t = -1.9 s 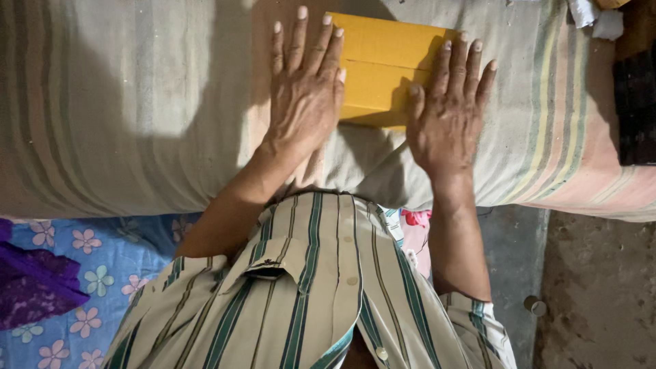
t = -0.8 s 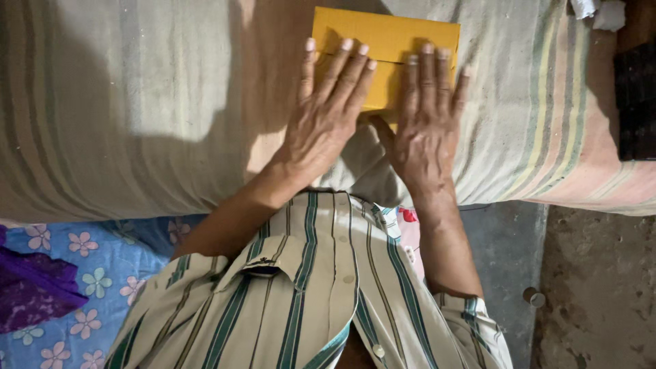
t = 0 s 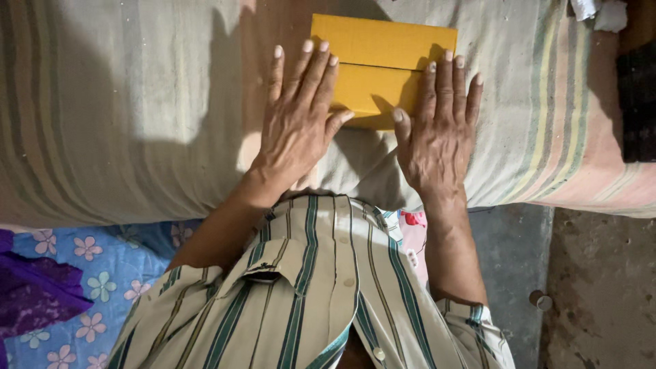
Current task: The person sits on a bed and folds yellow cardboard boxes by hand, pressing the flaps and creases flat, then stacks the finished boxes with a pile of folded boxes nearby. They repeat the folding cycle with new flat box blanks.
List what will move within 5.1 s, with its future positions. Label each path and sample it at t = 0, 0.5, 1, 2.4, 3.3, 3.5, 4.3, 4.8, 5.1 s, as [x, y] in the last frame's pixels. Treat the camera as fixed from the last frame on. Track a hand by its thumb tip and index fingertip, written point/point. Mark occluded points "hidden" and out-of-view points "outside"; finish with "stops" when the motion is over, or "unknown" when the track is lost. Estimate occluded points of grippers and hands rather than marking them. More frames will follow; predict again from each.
yellow cardboard box: [381, 72] [380, 74] [382, 76] [385, 74] [384, 74] [386, 70] [374, 80] stops
left hand: [354, 111]/[332, 53] [365, 33]/[356, 15] [372, 34]/[358, 33] [364, 52]/[345, 6] [339, 60]/[329, 57] [335, 59]/[325, 40] [287, 95]/[291, 70] [307, 121]/[300, 88] [343, 114]/[325, 35]
right hand: [394, 107]/[431, 64] [380, 31]/[406, 17] [410, 38]/[419, 30] [386, 57]/[437, 18] [429, 60]/[437, 71] [429, 63]/[438, 59] [472, 115]/[440, 101] [439, 129]/[440, 84] [443, 129]/[442, 94]

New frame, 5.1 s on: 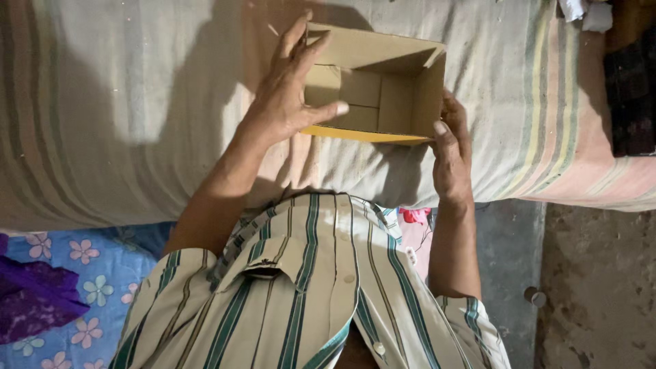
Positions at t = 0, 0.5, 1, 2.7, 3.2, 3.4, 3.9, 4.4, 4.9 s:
yellow cardboard box: [371, 84] [369, 86] [373, 87] [369, 89] [372, 101] [365, 97] [366, 95] [370, 90] [370, 89]
left hand: [342, 113]/[324, 35] [339, 137]/[322, 38] [339, 138]/[325, 40] [352, 68]/[334, 28] unknown
right hand: [441, 125]/[439, 92] [439, 151]/[434, 104] [437, 104]/[442, 80] [434, 114]/[442, 90] [413, 139]/[399, 137] [391, 131]/[390, 129] [374, 135]/[374, 113] [357, 148]/[385, 102] [381, 152]/[387, 128]

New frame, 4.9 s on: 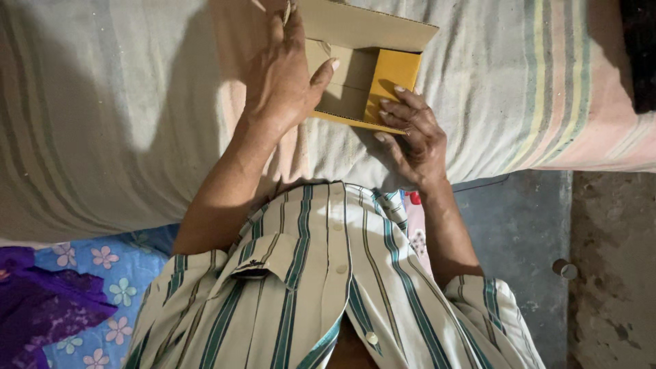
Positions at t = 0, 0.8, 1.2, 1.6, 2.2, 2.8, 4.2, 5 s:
yellow cardboard box: [357, 70] [354, 67] [353, 65] [352, 67] [344, 71] [342, 71] [356, 63] [354, 66]
left hand: [330, 65]/[288, 9] [314, 68]/[268, 20] [296, 74]/[280, 37] [281, 72]/[274, 84] [280, 54]/[278, 60] [306, 52]/[286, 41] [306, 98]/[315, 78] [310, 87]/[282, 54]
right hand: [375, 135]/[379, 109] [367, 130]/[386, 72] [367, 131]/[384, 73] [365, 131]/[372, 91] [363, 140]/[357, 99] [355, 139]/[355, 100] [398, 102]/[392, 85] [405, 89]/[423, 66]

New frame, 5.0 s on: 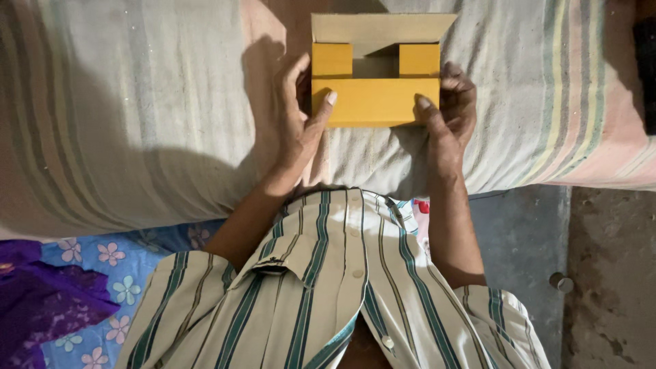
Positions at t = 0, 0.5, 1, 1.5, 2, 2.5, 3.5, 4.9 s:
yellow cardboard box: [376, 76] [374, 73] [376, 75] [376, 74] [372, 78] [372, 77] [373, 86] [376, 97]
left hand: [332, 94]/[306, 61] [325, 76]/[305, 39] [330, 73]/[307, 27] [332, 64]/[309, 23] [327, 47]/[316, 28] [334, 43]/[334, 24] [339, 50]/[341, 41] [371, 88]/[357, 41]
right hand: [424, 101]/[443, 79] [331, 115]/[367, 65] [387, 118]/[435, 74] [422, 69]/[450, 30] [424, 46]/[428, 38] [417, 44]/[419, 32] [457, 43]/[410, 46] [431, 59]/[413, 37]

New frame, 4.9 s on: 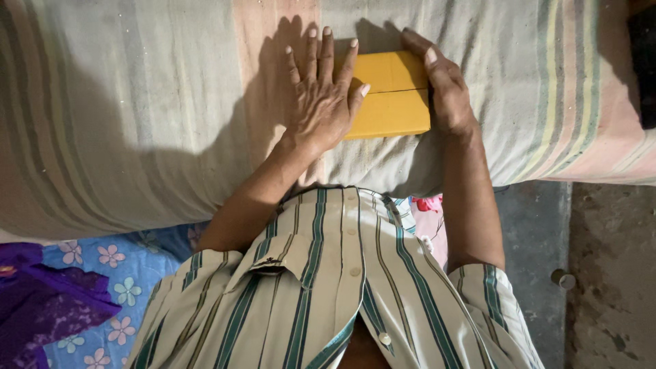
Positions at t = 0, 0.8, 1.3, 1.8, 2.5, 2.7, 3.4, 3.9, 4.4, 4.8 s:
yellow cardboard box: [371, 95] [364, 100] [365, 83] [363, 78] [365, 84] [364, 87] [360, 90] [360, 92] [362, 94] [365, 95]
left hand: [366, 87]/[351, 40] [313, 78]/[312, 62] [323, 60]/[304, 26] [341, 44]/[340, 32] [362, 25]/[348, 33] [357, 60]/[353, 53] [349, 42]/[343, 46] [321, 35]/[320, 35] [318, 35]/[318, 45] [319, 37]/[319, 49]
right hand: [425, 57]/[407, 35] [353, 67]/[368, 53] [410, 48]/[408, 42] [361, 40]/[366, 27] [368, 36]/[384, 38] [374, 51]/[382, 46] [361, 59]/[371, 56] [364, 62]/[376, 52] [371, 61]/[377, 60] [339, 63]/[348, 57]

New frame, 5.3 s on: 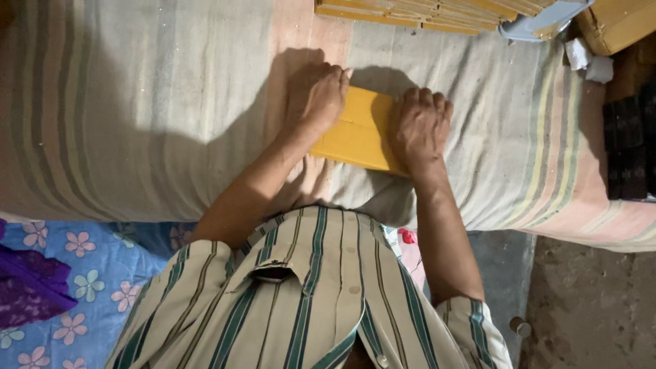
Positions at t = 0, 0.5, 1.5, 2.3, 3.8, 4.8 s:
left hand: [347, 64]/[344, 73] [349, 80]/[341, 74] [341, 168]/[338, 103] [342, 170]/[358, 115] [346, 151]/[334, 109] [363, 59]/[355, 63]
right hand: [395, 101]/[405, 97] [405, 103]/[416, 96] [360, 163]/[408, 115] [375, 157]/[387, 118] [380, 164]/[410, 127] [383, 86]/[385, 80]

